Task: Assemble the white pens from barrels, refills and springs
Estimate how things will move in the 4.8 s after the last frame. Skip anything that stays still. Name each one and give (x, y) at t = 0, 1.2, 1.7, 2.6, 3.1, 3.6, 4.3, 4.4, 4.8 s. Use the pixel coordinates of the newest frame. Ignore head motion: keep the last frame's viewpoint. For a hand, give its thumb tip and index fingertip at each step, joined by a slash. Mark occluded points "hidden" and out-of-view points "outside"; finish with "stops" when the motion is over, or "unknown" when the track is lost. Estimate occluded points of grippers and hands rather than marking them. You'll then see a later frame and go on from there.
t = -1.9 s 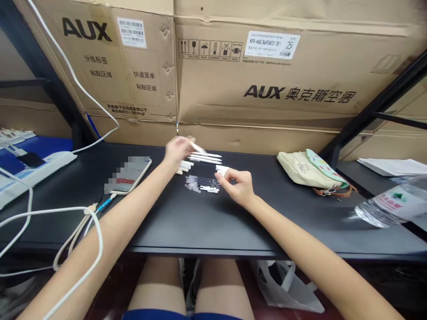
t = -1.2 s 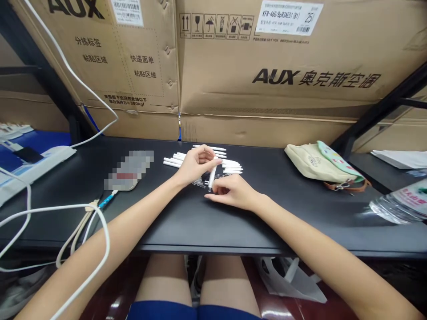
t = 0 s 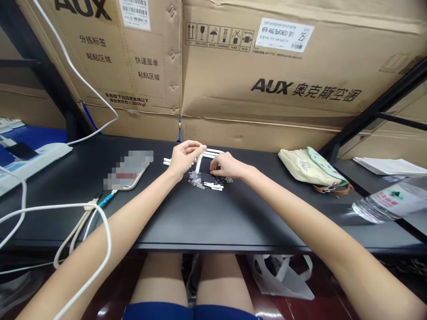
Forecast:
white pen barrel: (199, 162) (213, 175) (215, 178) (211, 173) (215, 182) (216, 185) (215, 182) (214, 179) (209, 176)
thin black ink refill: hidden (234, 156) (229, 163) (221, 151) (228, 160) (230, 164) (228, 162) (225, 158) (219, 154)
small metal spring: hidden hidden hidden hidden (233, 169) (234, 157) (231, 157) (228, 153) (221, 148)
left hand: (208, 147)/(202, 148) (227, 166)/(225, 166) (230, 167)/(227, 168) (223, 160)/(216, 160) (229, 170)/(225, 169) (231, 174)/(227, 173) (230, 171)/(226, 171) (228, 167)/(224, 168) (220, 163)/(218, 164)
right hand: (213, 172)/(213, 176) (245, 143)/(240, 152) (232, 156)/(226, 161) (236, 182)/(233, 183) (235, 175)/(234, 173) (235, 157)/(236, 156) (237, 153)/(234, 153) (241, 149)/(240, 151) (227, 163)/(227, 163)

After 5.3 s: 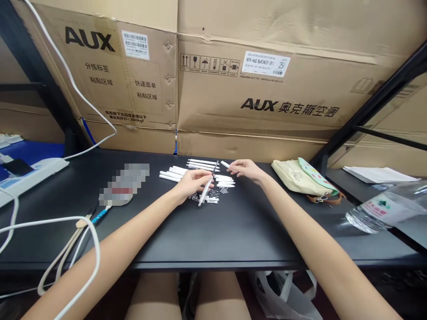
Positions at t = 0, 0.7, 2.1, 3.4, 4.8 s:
white pen barrel: (205, 191) (209, 198) (209, 186) (204, 170) (204, 170)
thin black ink refill: (215, 170) (222, 180) hidden hidden hidden
white tapered pen tip section: (225, 164) (232, 165) (224, 181) (216, 178) (217, 179)
left hand: (217, 176)/(214, 177) (224, 186)/(220, 187) (219, 186)/(216, 185) (199, 165)/(195, 162) (199, 165)/(193, 161)
right hand: (228, 169)/(228, 169) (230, 160)/(232, 166) (225, 174)/(229, 188) (214, 182)/(215, 182) (216, 181)/(215, 183)

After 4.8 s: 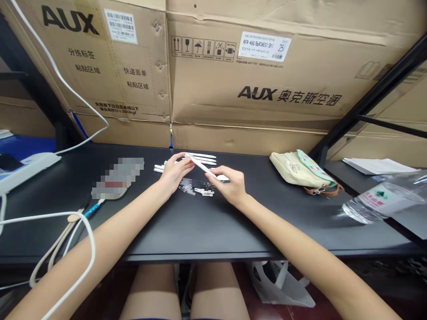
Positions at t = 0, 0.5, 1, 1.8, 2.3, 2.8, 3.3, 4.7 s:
white pen barrel: (197, 163) (193, 152) (193, 154) (196, 152) stops
white tapered pen tip section: (209, 172) (211, 154) stops
clear plastic clicker button: hidden hidden hidden (193, 190) (203, 176) (204, 179) (210, 175) (218, 167)
small white clicker plunger: hidden hidden hidden (207, 197) (210, 176) (210, 180) (212, 174) (218, 169)
left hand: (193, 158)/(187, 154) (182, 149)/(180, 150) (182, 153)/(179, 150) (189, 194)/(192, 195) (204, 180)/(203, 183) (207, 182)/(206, 184) (216, 180)/(203, 177) (174, 170)/(180, 169)
right hand: (209, 174)/(209, 177) (213, 156)/(213, 156) (211, 157)/(209, 157) (211, 198)/(213, 200) (213, 178)/(215, 180) (215, 182)/(215, 184) (213, 177)/(211, 171) (219, 169)/(218, 165)

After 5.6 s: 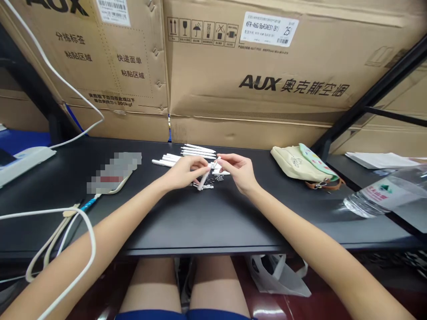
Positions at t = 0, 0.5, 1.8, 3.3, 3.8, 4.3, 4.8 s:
white pen barrel: (204, 178) (208, 177) (207, 172) (206, 171) (194, 162) (193, 163) (200, 173)
left hand: (215, 169)/(210, 173) (217, 167)/(213, 167) (214, 161)/(210, 161) (212, 161)/(210, 160) (200, 151)/(198, 151) (198, 152)/(197, 152) (210, 161)/(207, 163)
right hand: (217, 161)/(217, 158) (215, 171)/(208, 164) (205, 191)/(206, 152) (202, 197)/(207, 151) (205, 171)/(206, 174) (202, 171)/(203, 174) (231, 145)/(231, 147)

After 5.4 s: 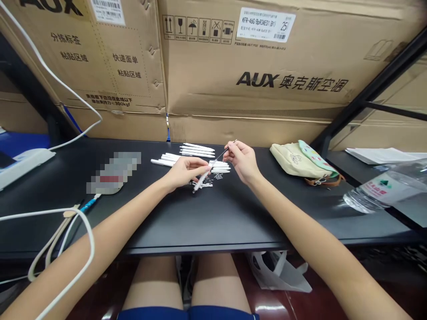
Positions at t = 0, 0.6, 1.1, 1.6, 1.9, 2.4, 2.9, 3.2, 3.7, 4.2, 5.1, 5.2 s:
clear plastic clicker button: (195, 191) (192, 191) (194, 190) (196, 197) (195, 203) (195, 203) (195, 200) (194, 199) (195, 199) (195, 200) (193, 205) (193, 205)
white pen barrel: (203, 178) (201, 177) (200, 175) (202, 183) (203, 187) (203, 188) (202, 183) (201, 183) (201, 183) (201, 183) (202, 190) (202, 190)
thin black ink refill: (223, 153) (216, 158) (211, 152) (210, 163) (215, 165) (213, 166) (211, 159) (211, 159) (211, 160) (211, 160) (216, 168) (216, 167)
small metal spring: hidden hidden hidden (219, 181) (219, 157) (216, 160) (214, 153) (213, 152) (214, 154) (213, 154) hidden hidden
white tapered pen tip section: hidden hidden hidden hidden hidden hidden hidden hidden hidden (218, 160) (225, 154) (225, 155)
left hand: (214, 169)/(211, 170) (213, 169)/(210, 169) (211, 165)/(204, 167) (213, 172)/(211, 167) (215, 177)/(214, 177) (215, 177)/(215, 177) (212, 172)/(212, 171) (211, 171)/(211, 170) (212, 172)/(211, 171) (213, 172)/(211, 171) (214, 181)/(213, 180) (214, 181)/(214, 180)
right hand: (229, 143)/(227, 150) (213, 158)/(211, 162) (223, 178)/(222, 178) (227, 186)/(223, 186) (221, 161)/(222, 160) (217, 160)/(218, 159) (220, 158)/(221, 158) (217, 163)/(217, 162) (218, 161)/(217, 161) (221, 160)/(222, 159) (226, 145)/(229, 149) (226, 145)/(229, 150)

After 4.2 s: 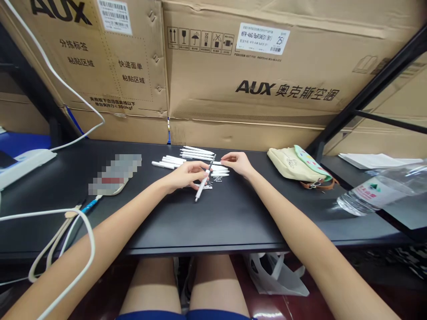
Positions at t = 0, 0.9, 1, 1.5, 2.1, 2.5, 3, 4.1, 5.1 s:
clear plastic clicker button: (196, 201) (194, 206) (194, 206) (193, 206) (191, 197) (187, 194) stops
thin black ink refill: (211, 163) (217, 170) (216, 170) (216, 170) hidden hidden hidden hidden hidden
white tapered pen tip section: (218, 163) (225, 157) (225, 158) (225, 158) (216, 166) (216, 165) (216, 170) stops
left hand: (213, 175)/(211, 173) (215, 183)/(214, 182) (214, 183)/(214, 182) (215, 182)/(214, 181) (214, 178)/(211, 177) (213, 177)/(211, 178) (214, 178)/(212, 179) stops
right hand: (220, 163)/(221, 162) (226, 149)/(229, 153) (226, 148)/(229, 153) (227, 149)/(230, 152) (221, 161)/(221, 161) (221, 163)/(218, 159) (218, 161)/(226, 168) (219, 161)/(227, 169) (219, 163)/(227, 172)

